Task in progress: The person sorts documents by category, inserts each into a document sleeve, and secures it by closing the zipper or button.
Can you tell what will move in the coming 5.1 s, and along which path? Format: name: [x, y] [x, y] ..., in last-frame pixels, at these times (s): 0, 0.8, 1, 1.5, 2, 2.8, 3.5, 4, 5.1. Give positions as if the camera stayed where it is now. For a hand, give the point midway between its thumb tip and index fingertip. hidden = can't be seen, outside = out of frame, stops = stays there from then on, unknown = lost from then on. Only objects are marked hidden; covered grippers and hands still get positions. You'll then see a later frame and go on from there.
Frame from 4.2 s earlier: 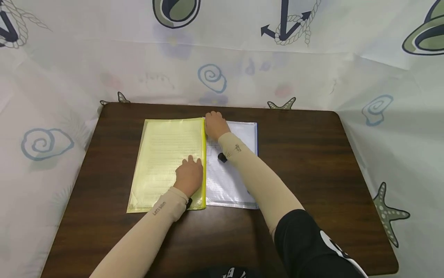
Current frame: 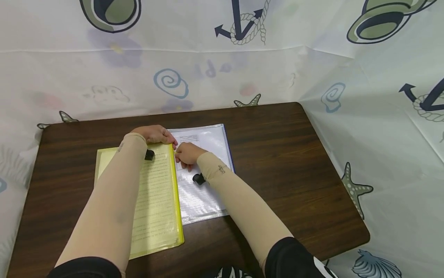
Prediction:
right hand: [172, 159] [174, 165] [174, 165] [176, 167] [175, 168] [176, 168] [177, 174] [177, 175] [180, 182]

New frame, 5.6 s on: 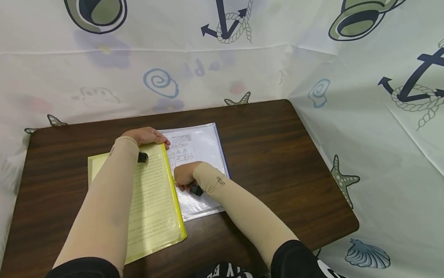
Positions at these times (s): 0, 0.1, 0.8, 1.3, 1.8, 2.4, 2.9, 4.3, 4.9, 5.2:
right hand: [175, 188] [175, 188] [177, 190] [179, 193] [180, 194] [181, 200] [181, 200] [183, 205] stops

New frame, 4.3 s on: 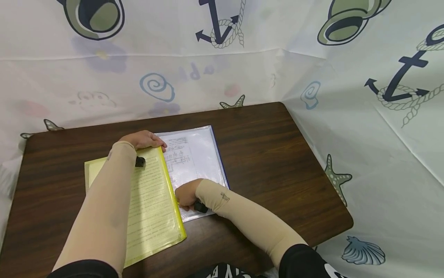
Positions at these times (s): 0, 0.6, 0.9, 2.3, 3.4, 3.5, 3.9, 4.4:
right hand: [180, 206] [179, 208] [179, 208] [181, 213] [181, 216] [181, 216] [181, 220] [180, 219]

